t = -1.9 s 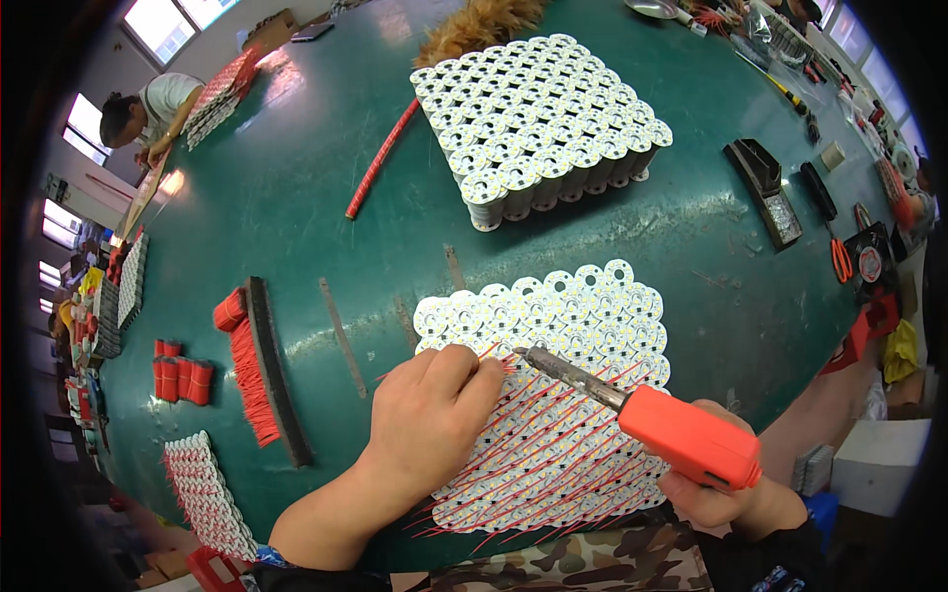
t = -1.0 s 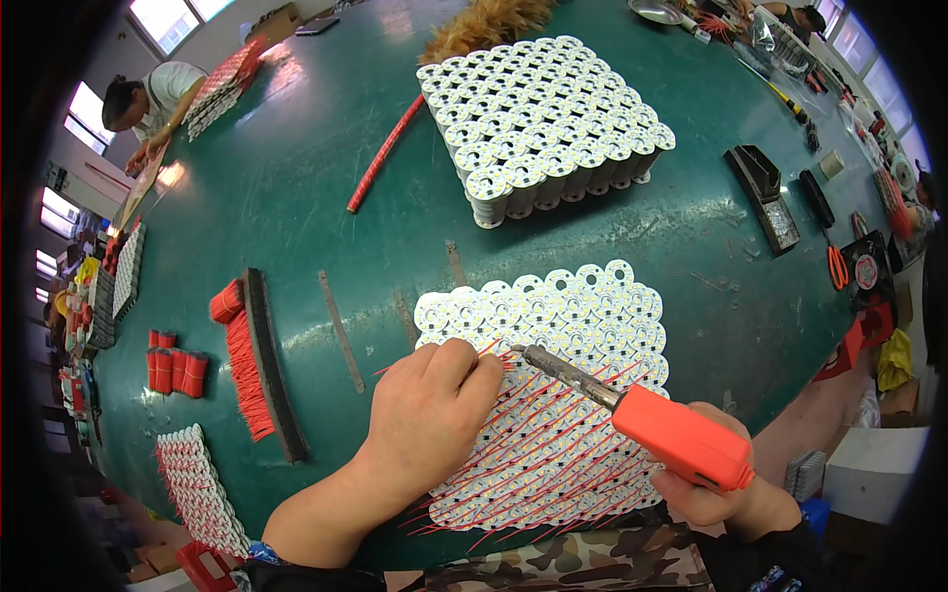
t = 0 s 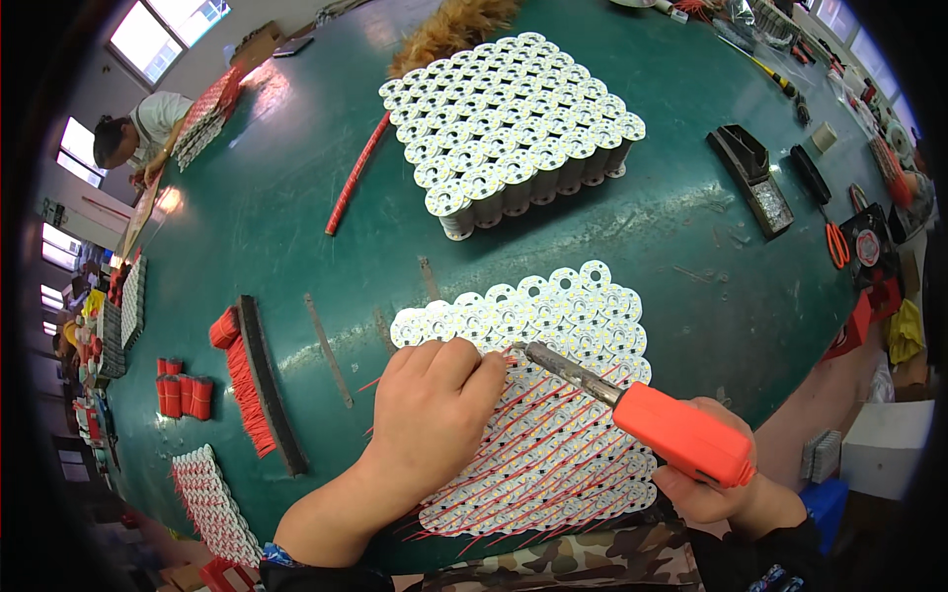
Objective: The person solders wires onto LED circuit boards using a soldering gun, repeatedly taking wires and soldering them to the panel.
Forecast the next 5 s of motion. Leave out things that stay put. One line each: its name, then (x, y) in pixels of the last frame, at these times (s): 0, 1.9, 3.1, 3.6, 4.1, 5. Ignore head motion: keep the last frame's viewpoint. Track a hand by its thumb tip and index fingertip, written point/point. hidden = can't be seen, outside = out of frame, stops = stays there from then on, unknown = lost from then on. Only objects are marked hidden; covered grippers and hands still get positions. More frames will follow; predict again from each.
orange soldering gun: (661, 425) (676, 427) (663, 435) (657, 441) (675, 440) (676, 422)
small bunch of red wires: (502, 355) hidden (506, 354) (507, 354) (506, 354) (532, 343)
right hand: (649, 472)/(664, 420) (655, 472)/(667, 421) (648, 476)/(674, 423) (652, 477)/(668, 425) (661, 481)/(690, 425) (663, 464)/(691, 405)

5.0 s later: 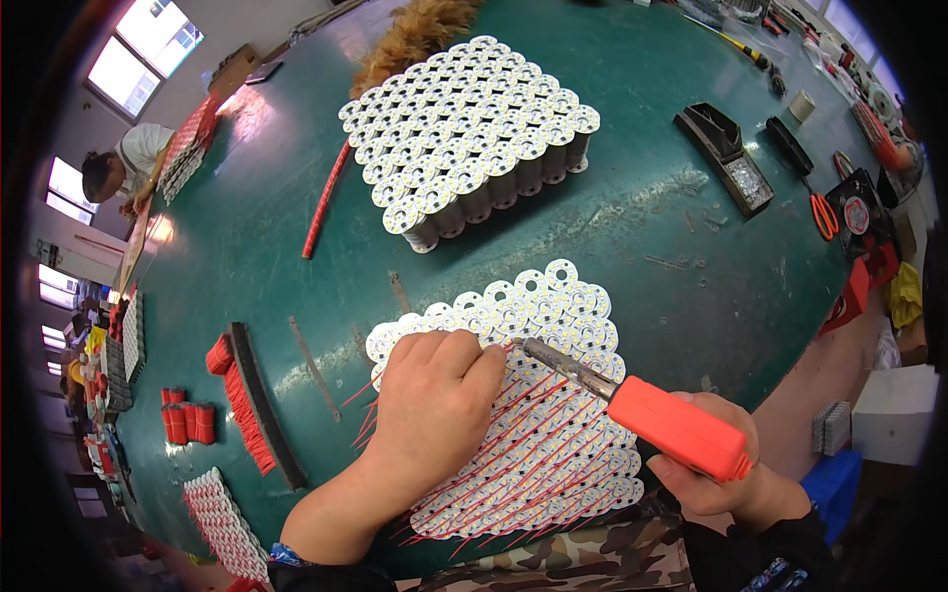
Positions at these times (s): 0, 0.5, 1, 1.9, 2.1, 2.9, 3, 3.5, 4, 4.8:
orange soldering gun: (655, 417) (653, 418) (650, 420) (676, 424) (666, 425) (660, 432) (661, 433) (693, 423) (734, 394) (732, 421)
right hand: (647, 459)/(666, 400) (649, 461)/(664, 403) (649, 460)/(661, 401) (659, 464)/(686, 410) (657, 468)/(681, 412) (654, 469)/(675, 414) (656, 472)/(676, 416) (675, 475)/(689, 427) (718, 444)/(729, 403) (712, 472)/(725, 430)

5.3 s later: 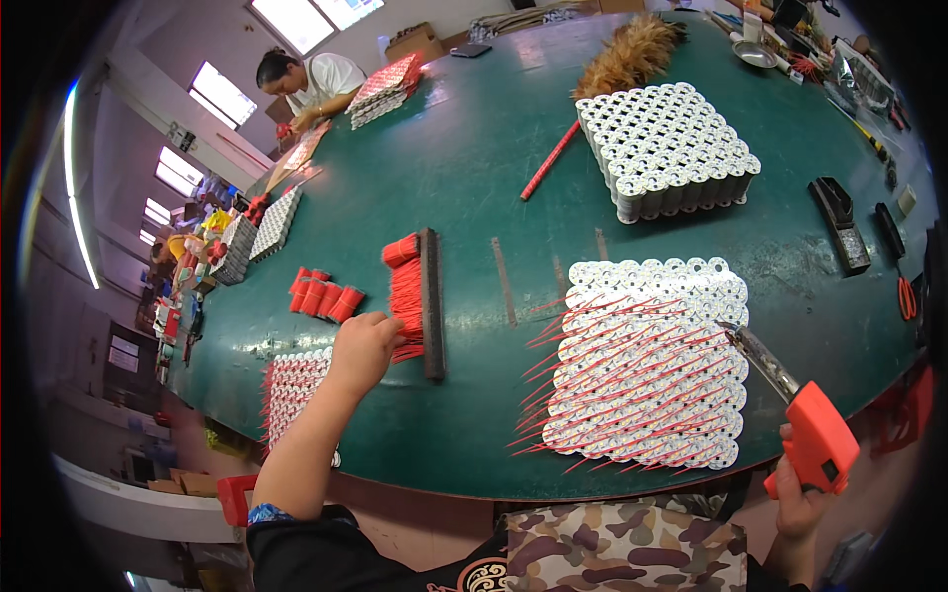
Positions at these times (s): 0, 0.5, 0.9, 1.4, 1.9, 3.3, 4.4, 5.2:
orange soldering gun: (813, 422) (812, 425) (812, 426) (812, 427) (816, 434) (811, 388) (782, 387) (778, 391)
small bunch of red wires: (406, 333) (404, 335) (405, 325) (408, 302) hidden (707, 284) (710, 294) (710, 294)
left hand: (399, 340)/(397, 331) (394, 340)/(387, 334) (401, 329)/(397, 329) (400, 308)/(394, 304) (454, 289)/(451, 290) (655, 303)/(672, 295) (668, 331)/(682, 313) (674, 329)/(676, 318)
right hand: (782, 471)/(799, 428) (786, 470)/(800, 434) (783, 478)/(800, 438) (783, 477)/(803, 437) (790, 473)/(802, 439) (798, 432)/(799, 403) (765, 430)/(794, 368) (763, 435)/(791, 372)

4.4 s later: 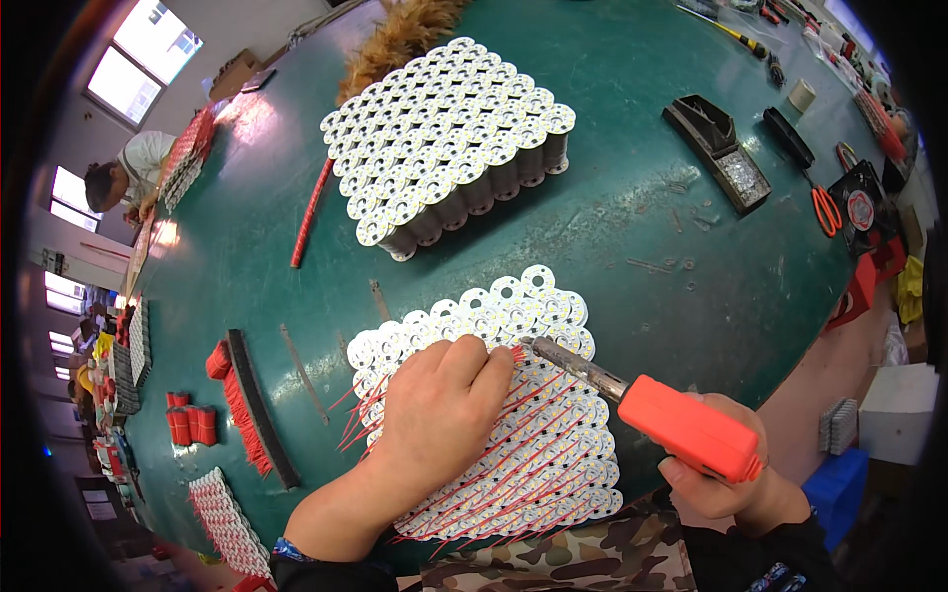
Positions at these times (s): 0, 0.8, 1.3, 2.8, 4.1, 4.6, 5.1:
orange soldering gun: (667, 417) (662, 420) (687, 420) (686, 432) (682, 416) (690, 416) (680, 414)
small bunch of red wires: (514, 354) (514, 352) (512, 355) (524, 359) (547, 339) (547, 340) hidden
left hand: (490, 384)/(501, 358) (497, 380)/(495, 367) (491, 379)/(498, 356) (506, 388)/(512, 367) (517, 366)/(534, 347) (517, 366)/(534, 347) unknown
right hand: (657, 462)/(676, 403) (656, 467)/(673, 406) (671, 468)/(693, 410) (673, 473)/(700, 417) (673, 460)/(694, 401) (679, 461)/(707, 399) (673, 462)/(699, 399)

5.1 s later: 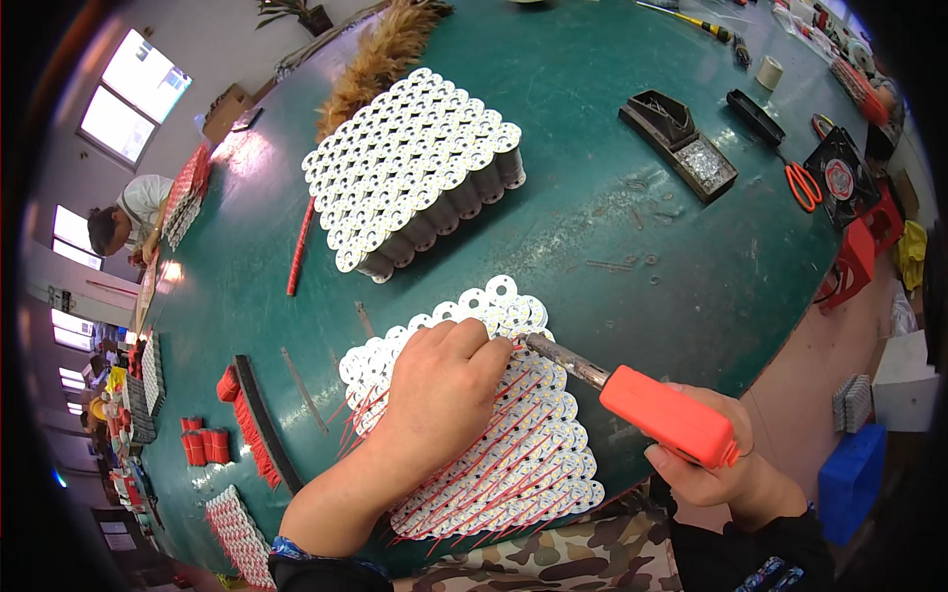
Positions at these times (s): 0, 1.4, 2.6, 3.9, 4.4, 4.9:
orange soldering gun: (647, 406) (714, 396) (651, 425) (508, 380) (472, 383) (451, 389)
small bunch of red wires: hidden (519, 354) (523, 347) (344, 374) (355, 373) (357, 368)
right hand: (649, 454)/(661, 389) (689, 476)/(687, 427) (653, 468)/(671, 401) (527, 459)/(504, 401) (487, 456)/(457, 407) (465, 458)/(442, 401)

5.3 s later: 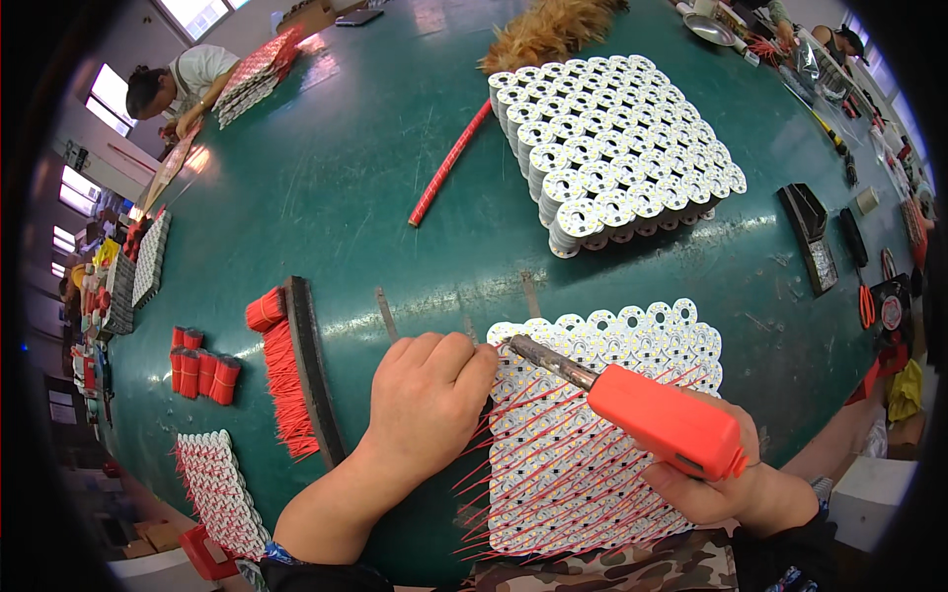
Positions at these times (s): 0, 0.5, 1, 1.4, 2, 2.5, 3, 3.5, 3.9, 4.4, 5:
orange soldering gun: (641, 410) (634, 420) (645, 415) (643, 413) (637, 416) (635, 417) (636, 416) (667, 415) (669, 415) (661, 420) (661, 423)
right hand: (642, 477)/(645, 401) (640, 489)/(649, 405) (640, 482)/(650, 409) (639, 483)/(648, 407) (638, 483)/(644, 405) (635, 485)/(643, 405) (636, 483)/(651, 403) (659, 484)/(668, 411) stops

